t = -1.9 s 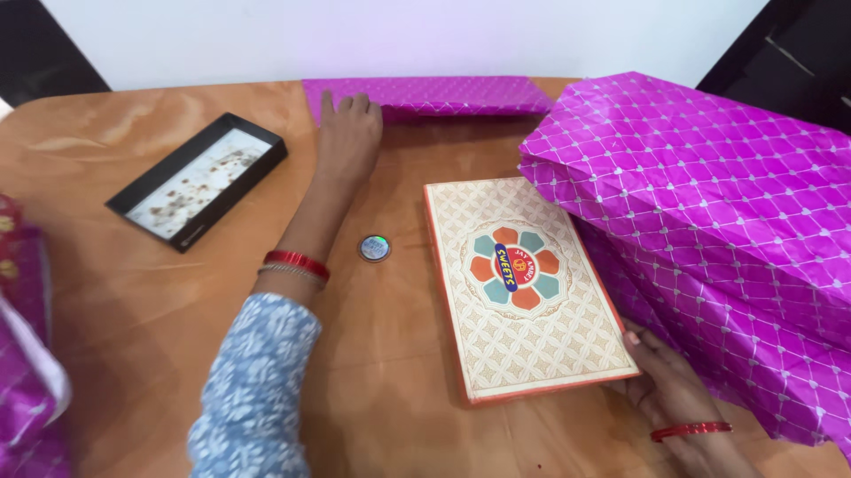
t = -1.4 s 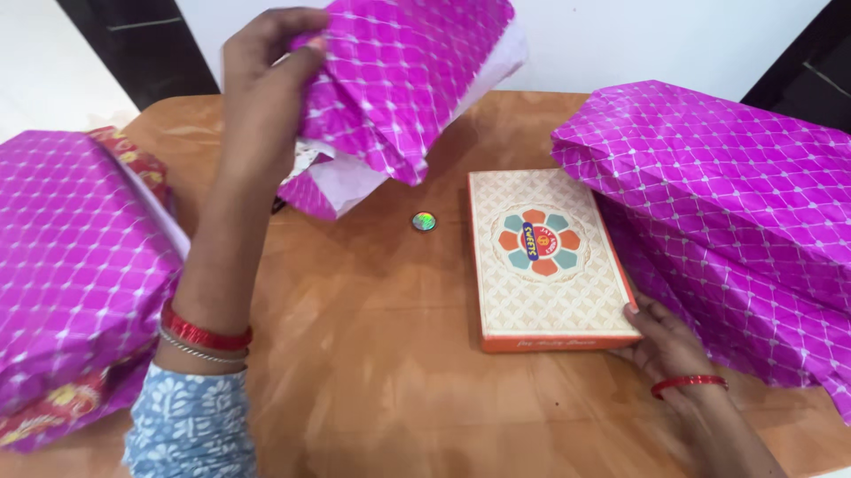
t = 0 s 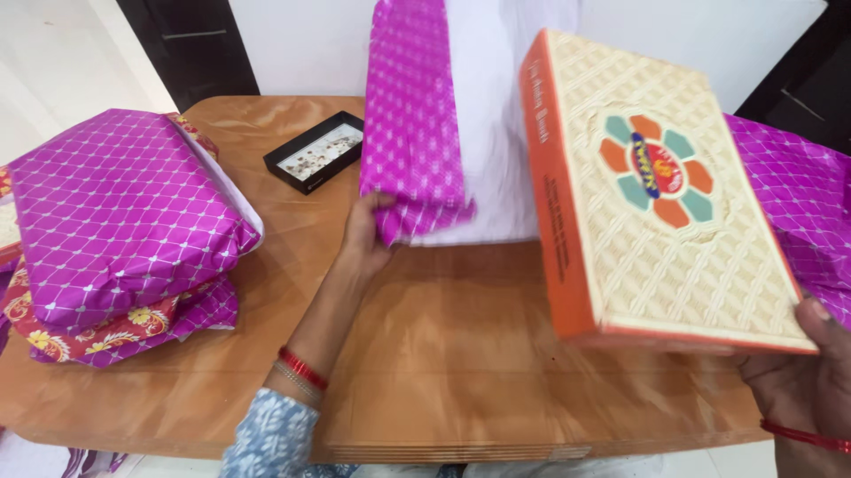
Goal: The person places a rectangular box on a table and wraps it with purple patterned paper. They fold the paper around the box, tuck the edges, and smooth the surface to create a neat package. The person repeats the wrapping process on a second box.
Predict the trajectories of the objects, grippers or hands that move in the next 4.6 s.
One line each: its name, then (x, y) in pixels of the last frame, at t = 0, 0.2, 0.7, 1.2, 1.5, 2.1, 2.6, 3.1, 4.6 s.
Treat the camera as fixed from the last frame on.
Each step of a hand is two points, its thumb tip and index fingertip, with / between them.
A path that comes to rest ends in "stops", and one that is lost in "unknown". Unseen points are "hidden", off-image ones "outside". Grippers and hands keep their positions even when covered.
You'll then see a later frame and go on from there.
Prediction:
cream and orange rectangular sweets box: (658, 193) (620, 175) (463, 204) (452, 206) (448, 210) (433, 210) (425, 204) (428, 197) (379, 185)
purple patterned wrapping paper sheet: (459, 126) (442, 168) (397, 199) (416, 215) (409, 217) (426, 227) (428, 223) (430, 219) (422, 211)
left hand: (389, 195)/(400, 187) (379, 245)/(381, 235) (425, 271)/(401, 219) (390, 264)/(377, 263) (388, 272)/(370, 269) (320, 207)/(318, 206) (317, 200)/(322, 203) (324, 195)/(329, 200) (352, 164)/(357, 168)
right hand: (808, 298)/(745, 261) (751, 276)/(709, 242) (583, 231)/(578, 212) (542, 220)/(538, 213) (537, 224)/(533, 218) (516, 229)/(513, 223) (511, 226)/(506, 219) (509, 216)/(508, 213) (466, 213)/(464, 207)

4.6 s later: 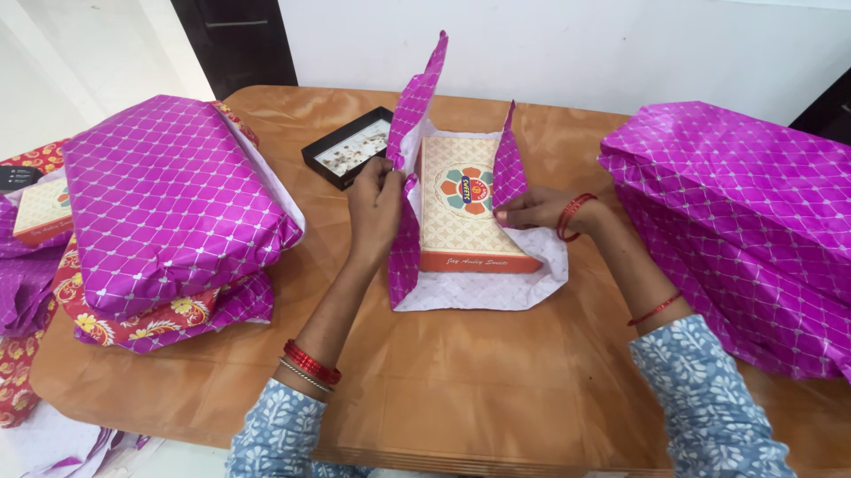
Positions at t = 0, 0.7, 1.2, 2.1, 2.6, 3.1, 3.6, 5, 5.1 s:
purple patterned wrapping paper sheet: (459, 219) (454, 212) (450, 230) (454, 217) (460, 217) (454, 211) (456, 212) (458, 211) (452, 203)
cream and orange sweets box with flower logo: hidden (547, 111) (519, 170) (540, 138) (550, 155) stops
right hand: (502, 223)/(497, 216) (547, 264)/(530, 239) (520, 232)/(527, 186) (524, 157)/(546, 143) (510, 197)/(537, 209) (478, 209)/(500, 142) (495, 168)/(511, 150) (486, 146)/(499, 145) (502, 138)/(506, 140)

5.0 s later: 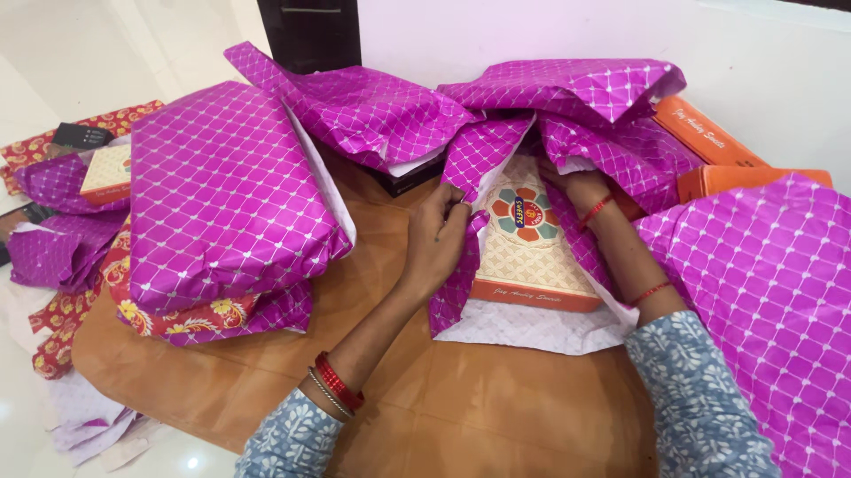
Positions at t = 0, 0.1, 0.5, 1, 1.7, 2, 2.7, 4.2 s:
purple patterned wrapping paper sheet: (512, 242) (515, 243) (516, 246) (515, 234) (544, 255) (542, 270) (547, 277) (530, 305)
left hand: (463, 201)/(464, 204) (465, 204)/(467, 207) (491, 212)/(492, 214) (564, 228)/(556, 227) (604, 230)/(585, 237) (589, 240)/(589, 236) (604, 261)/(587, 219) (461, 252)/(462, 238)
right hand: (549, 174)/(562, 174) (569, 169)/(572, 171) (546, 237)/(562, 207) (546, 251)/(554, 229) (660, 250)/(630, 252) (615, 308)/(629, 281) (646, 334)/(654, 314) (596, 310)/(586, 303)

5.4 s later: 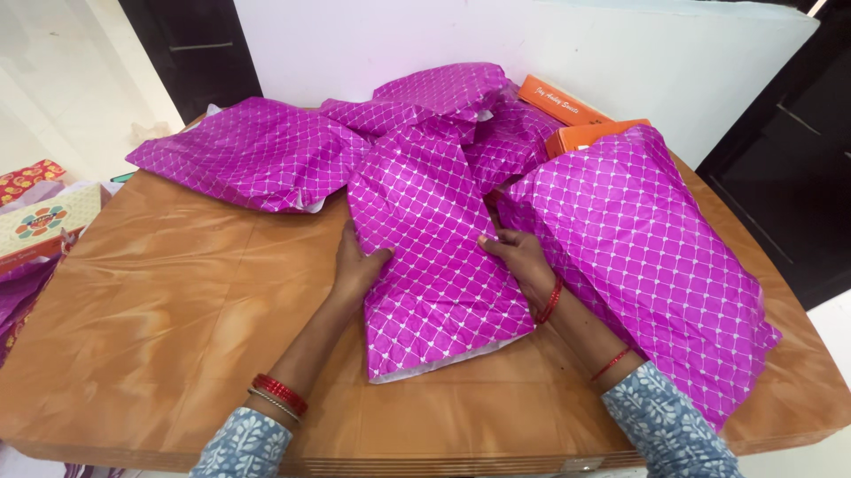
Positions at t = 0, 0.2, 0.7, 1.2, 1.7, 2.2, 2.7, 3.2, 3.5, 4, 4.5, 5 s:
purple patterned wrapping paper sheet: (432, 255) (436, 256) (427, 260) (433, 273) (436, 268) (440, 266) (437, 269) (438, 268) (437, 264) (435, 254) stops
left hand: (390, 248)/(361, 214) (410, 253)/(391, 211) (459, 239)/(441, 198) (465, 225)/(450, 188) (467, 220)/(449, 182) (467, 218)/(450, 182) (469, 220)/(452, 181) (467, 219)/(448, 182) (473, 242)/(454, 215) (498, 283)/(488, 237) (501, 318)/(486, 236) (500, 314)/(486, 235)
right hand: (480, 240)/(484, 238) (485, 243)/(492, 240) (486, 247)/(493, 223) (482, 310)/(474, 282) (505, 347)/(516, 279) (543, 335)/(547, 308) (490, 345)/(484, 289) (560, 331)/(546, 302) (543, 332)/(534, 282) (539, 336)/(533, 314) (542, 336)/(529, 316) (526, 334)/(508, 314)

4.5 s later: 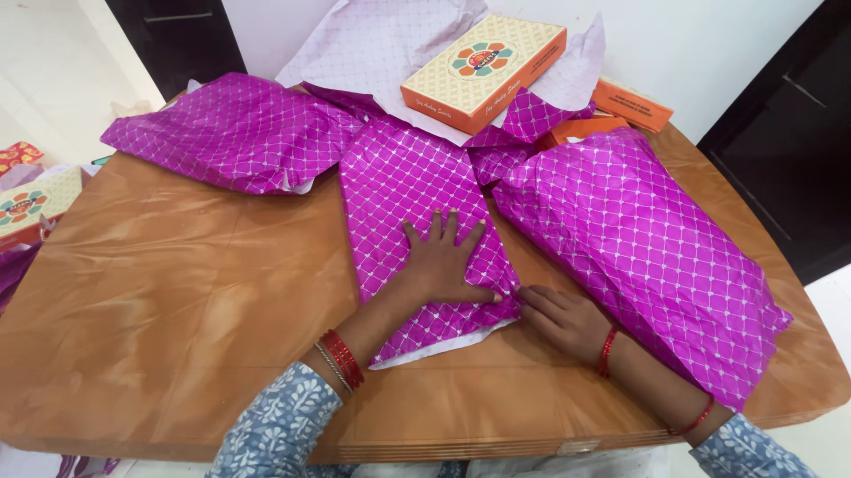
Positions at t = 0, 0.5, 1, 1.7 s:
left hand: (495, 306)/(478, 222) (494, 302)/(478, 220) (484, 303)/(479, 231) (465, 339)/(473, 252)
right hand: (537, 323)/(523, 303) (520, 322)/(502, 302) (515, 311)/(503, 300) (483, 305)/(484, 292)

